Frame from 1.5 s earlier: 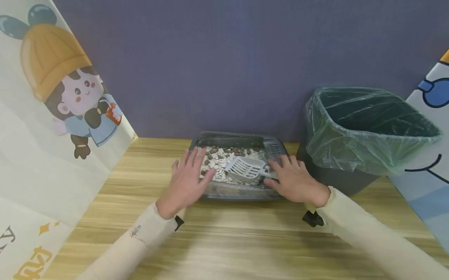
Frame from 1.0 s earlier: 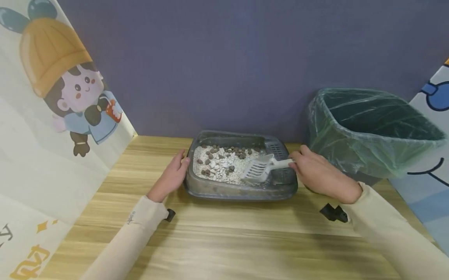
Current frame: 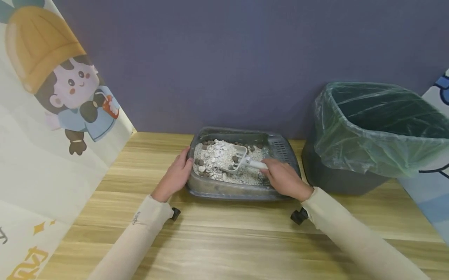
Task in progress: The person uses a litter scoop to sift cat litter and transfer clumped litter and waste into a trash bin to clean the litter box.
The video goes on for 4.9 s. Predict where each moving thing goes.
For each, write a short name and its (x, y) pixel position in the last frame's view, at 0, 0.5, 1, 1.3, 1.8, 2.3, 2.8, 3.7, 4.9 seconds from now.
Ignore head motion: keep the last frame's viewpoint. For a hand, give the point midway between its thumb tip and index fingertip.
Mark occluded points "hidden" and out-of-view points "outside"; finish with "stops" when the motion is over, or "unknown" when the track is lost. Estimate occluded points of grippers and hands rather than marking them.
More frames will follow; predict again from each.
white slotted litter scoop: (240, 159) (242, 147) (237, 153) (242, 144) (244, 143) (237, 151) (242, 148) (237, 152) (241, 147)
right hand: (262, 170) (267, 164) (266, 166) (270, 162) (272, 161) (268, 165) (271, 161) (270, 164) (273, 161)

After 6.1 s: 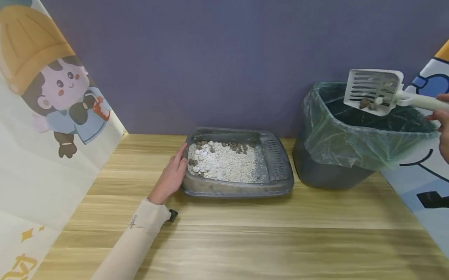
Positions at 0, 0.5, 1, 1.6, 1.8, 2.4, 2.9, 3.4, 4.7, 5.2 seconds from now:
white slotted litter scoop: hidden hidden hidden (247, 166) (237, 169) (220, 168) (223, 153) (226, 146) (230, 140) (231, 149)

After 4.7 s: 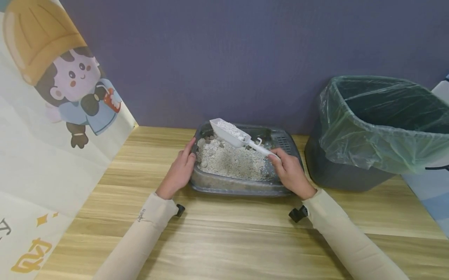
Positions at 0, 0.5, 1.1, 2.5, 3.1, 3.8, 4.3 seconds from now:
white slotted litter scoop: (239, 137) (239, 146) (238, 144) (236, 145) (241, 140) (239, 142) (248, 141)
right hand: (271, 157) (270, 155) (269, 157) (271, 158) (272, 154) (271, 154) (282, 154)

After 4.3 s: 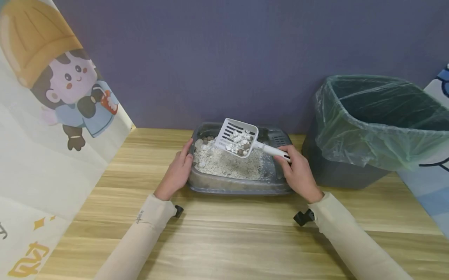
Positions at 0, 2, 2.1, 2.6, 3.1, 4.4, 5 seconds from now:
white slotted litter scoop: (246, 141) (395, 64) (354, 77) (262, 150) (254, 147) (238, 145) (241, 141)
right hand: (279, 153) outside (412, 102) (290, 147) (281, 153) (269, 158) (271, 160)

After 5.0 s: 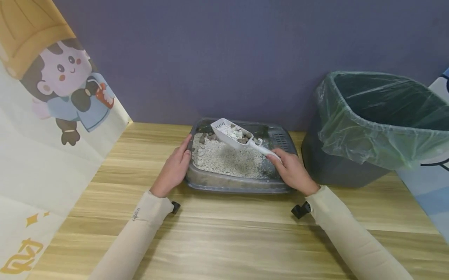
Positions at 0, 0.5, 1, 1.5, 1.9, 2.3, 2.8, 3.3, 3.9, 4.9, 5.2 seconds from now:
white slotted litter scoop: (240, 138) (241, 142) (239, 144) (243, 141) (245, 139) (241, 142) (243, 142) (243, 141) (243, 141) (385, 64) (354, 81)
right hand: (270, 158) (269, 155) (270, 157) (271, 153) (273, 152) (273, 155) (273, 153) (273, 152) (273, 153) (434, 86) unknown

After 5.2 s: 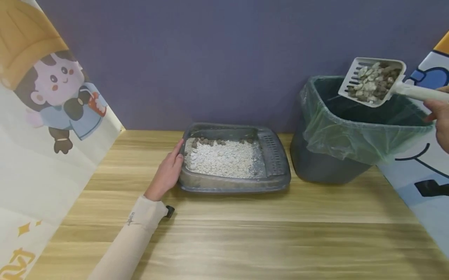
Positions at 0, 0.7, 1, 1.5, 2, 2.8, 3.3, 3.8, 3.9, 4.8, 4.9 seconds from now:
white slotted litter scoop: (328, 85) (275, 118) (255, 130) (243, 143) (224, 145) (215, 141) (233, 137) (231, 139) (230, 139) (233, 142) (232, 143)

